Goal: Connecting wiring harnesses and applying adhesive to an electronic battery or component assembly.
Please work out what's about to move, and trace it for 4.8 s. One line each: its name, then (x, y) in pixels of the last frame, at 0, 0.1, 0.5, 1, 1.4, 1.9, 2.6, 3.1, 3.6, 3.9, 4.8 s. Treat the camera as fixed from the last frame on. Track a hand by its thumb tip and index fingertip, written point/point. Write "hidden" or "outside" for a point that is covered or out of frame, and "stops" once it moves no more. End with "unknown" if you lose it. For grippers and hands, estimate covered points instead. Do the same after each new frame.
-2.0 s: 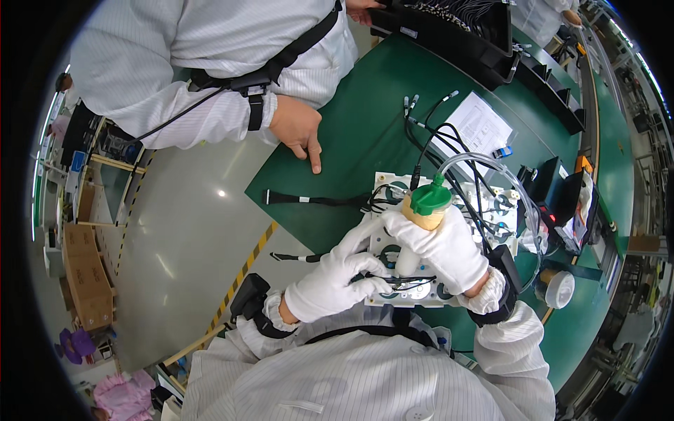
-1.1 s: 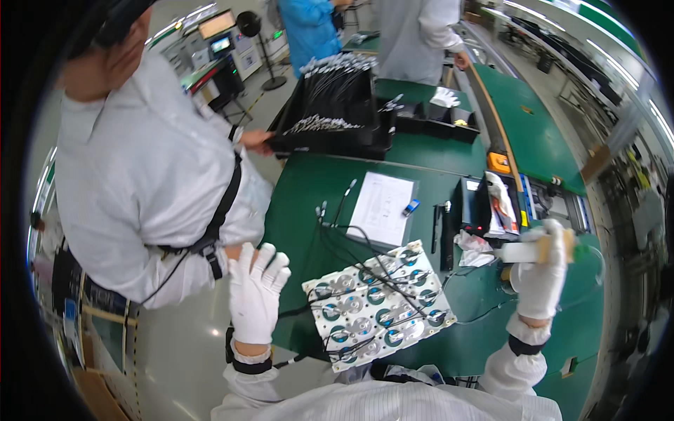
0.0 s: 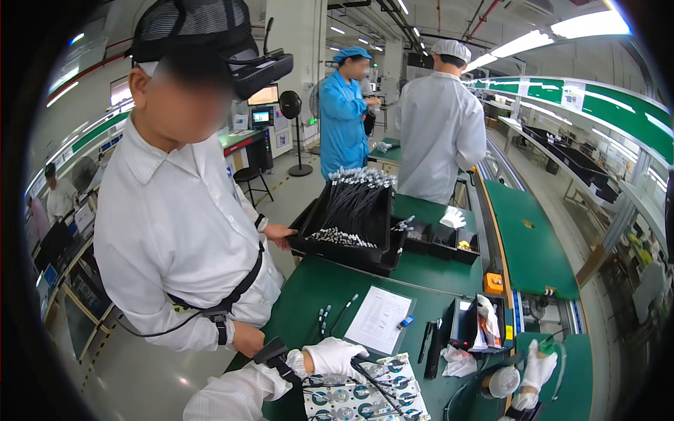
left hand: (361, 381)/(362, 354) (356, 370)/(359, 350) (321, 356)/(322, 351) (289, 403)/(290, 396) (293, 397)/(305, 389) (324, 406)/(339, 401) outside outside outside outside/(276, 419) (303, 403)/(296, 393)
right hand: (535, 345)/(543, 349) (527, 356)/(545, 355) (561, 384)/(580, 374) (402, 343)/(400, 316) (415, 343)/(407, 341) (518, 351)/(525, 334) (466, 410)/(464, 403) (438, 416)/(442, 409) outside/(424, 418) outside/(429, 412) outside/(437, 415)

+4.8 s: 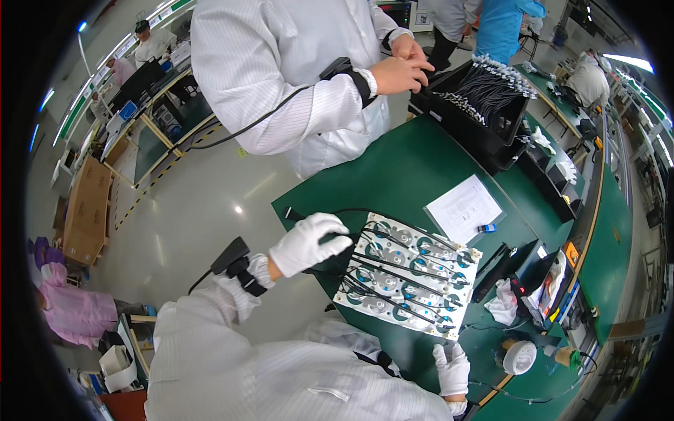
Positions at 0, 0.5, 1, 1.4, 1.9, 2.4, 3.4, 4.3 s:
wired battery pack with white frame and blue cells: (408, 276) (408, 276) (408, 276) (410, 277) (417, 283) (409, 287) (413, 249) (402, 292)
left hand: (345, 253)/(343, 239) (352, 238)/(345, 224) (331, 294)/(333, 252) (351, 277)/(356, 222) (399, 194)/(412, 179) (361, 299)/(369, 286) (345, 278)/(347, 265) (360, 258)/(351, 257)
right hand: (436, 349)/(446, 345) (433, 346)/(441, 348) (432, 346)/(443, 342) (419, 343)/(437, 330) (419, 329)/(440, 308) (428, 313)/(443, 301) (441, 302)/(455, 291) (452, 294)/(444, 304)

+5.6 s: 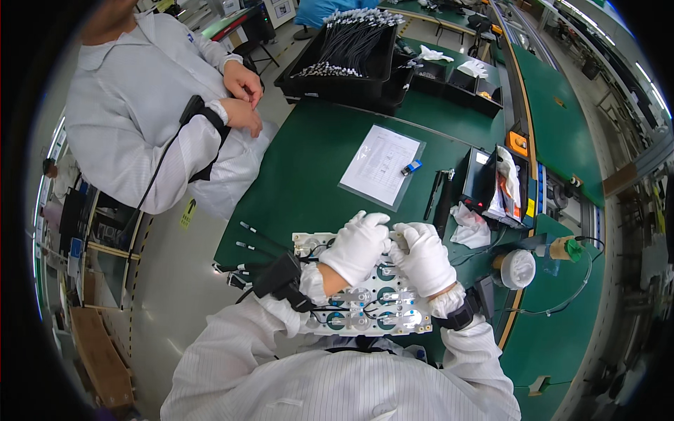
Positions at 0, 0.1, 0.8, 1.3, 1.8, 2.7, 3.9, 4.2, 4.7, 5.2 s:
left hand: (385, 243)/(379, 239) (378, 246)/(373, 238) (365, 268)/(362, 258) (365, 245)/(364, 240) (409, 256)/(400, 225) (400, 293)/(387, 265) (362, 263)/(362, 254) (366, 294)/(362, 284) (383, 302)/(378, 297) (362, 312)/(362, 302)
right hand: (392, 247)/(398, 228) (394, 248)/(396, 228) (385, 256)/(383, 246) (394, 243)/(403, 226) (340, 325)/(348, 322) (408, 296)/(417, 298) (386, 275)/(386, 264) (451, 269)/(457, 255) (399, 293)/(401, 282) (391, 300)/(381, 293)

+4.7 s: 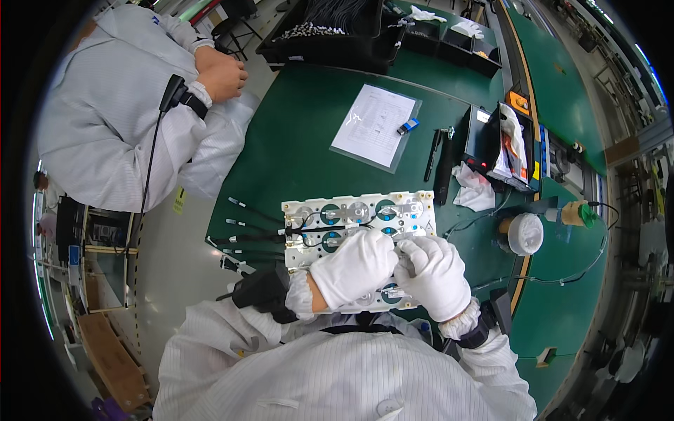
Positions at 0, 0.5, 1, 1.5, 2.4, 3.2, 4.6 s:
left hand: (385, 272)/(379, 267) (363, 285)/(362, 274) (361, 284)/(361, 276) (404, 314)/(390, 282) (362, 289)/(358, 275) (388, 279)/(382, 266) (355, 237)/(337, 190)
right hand: (403, 261)/(404, 250) (395, 270)/(383, 262) (394, 268)/(390, 257) (431, 265)/(438, 253) (378, 293)/(384, 287) (391, 286)/(396, 279) (432, 240)/(458, 210)

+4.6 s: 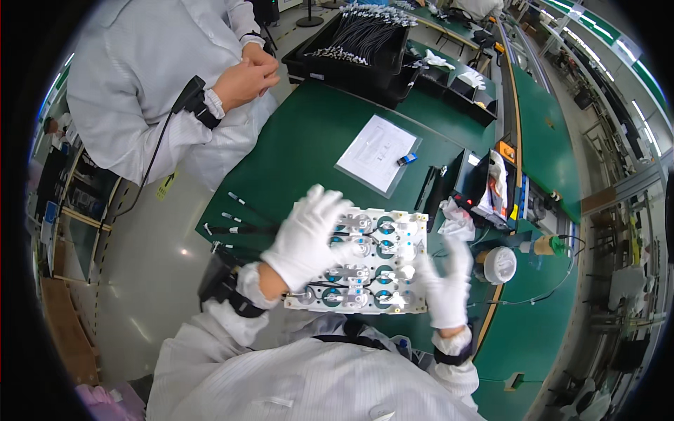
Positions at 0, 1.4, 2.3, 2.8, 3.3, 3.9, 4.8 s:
adhesive dispenser syringe with green cap: (543, 245) (535, 300) (506, 306) (414, 292) (398, 289) (394, 290) (455, 274)
left hand: (355, 249)/(344, 205) (334, 204)/(311, 216) (334, 212)/(317, 221) (343, 208)/(319, 218) unknown
right hand: (421, 262)/(447, 238) (524, 287)/(535, 283) (522, 300)/(518, 298) (403, 294)/(400, 279) (390, 287)/(387, 272) (387, 286)/(384, 273) (424, 264)/(440, 257)

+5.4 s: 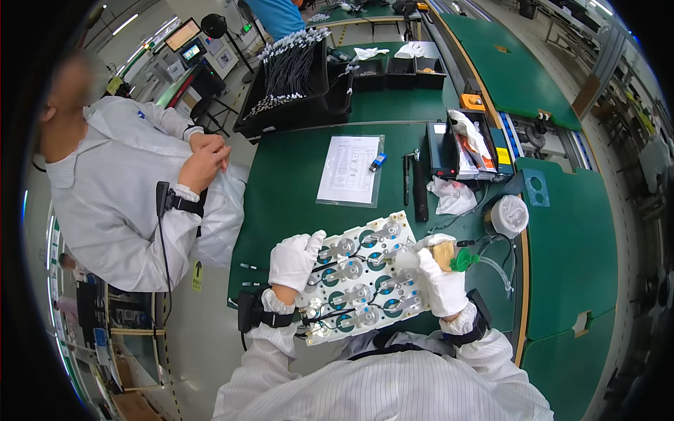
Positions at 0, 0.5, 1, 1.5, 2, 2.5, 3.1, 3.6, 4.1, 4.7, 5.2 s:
adhesive dispenser syringe with green cap: (440, 256) (442, 254) (492, 267) (477, 294) (441, 330) (418, 342) (417, 342) (424, 339) (425, 337) (422, 331) hidden
left hand: (319, 235)/(308, 250) (321, 235)/(308, 251) (332, 235)/(319, 252) (333, 239)/(322, 256) (326, 231)/(315, 249) (329, 233)/(317, 251) (327, 232)/(315, 249) (322, 233)/(311, 247) (318, 232)/(308, 246) (317, 231)/(307, 245) (294, 213)/(261, 187)
right hand: (414, 256)/(428, 243) (421, 252)/(431, 236) (480, 275)/(485, 244) (445, 314)/(471, 282) (417, 321)/(416, 322) (403, 342)/(397, 338) (397, 337)/(394, 336) (396, 327)/(407, 328) (396, 327)/(413, 326) (395, 323)/(409, 320) (479, 214)/(464, 200)

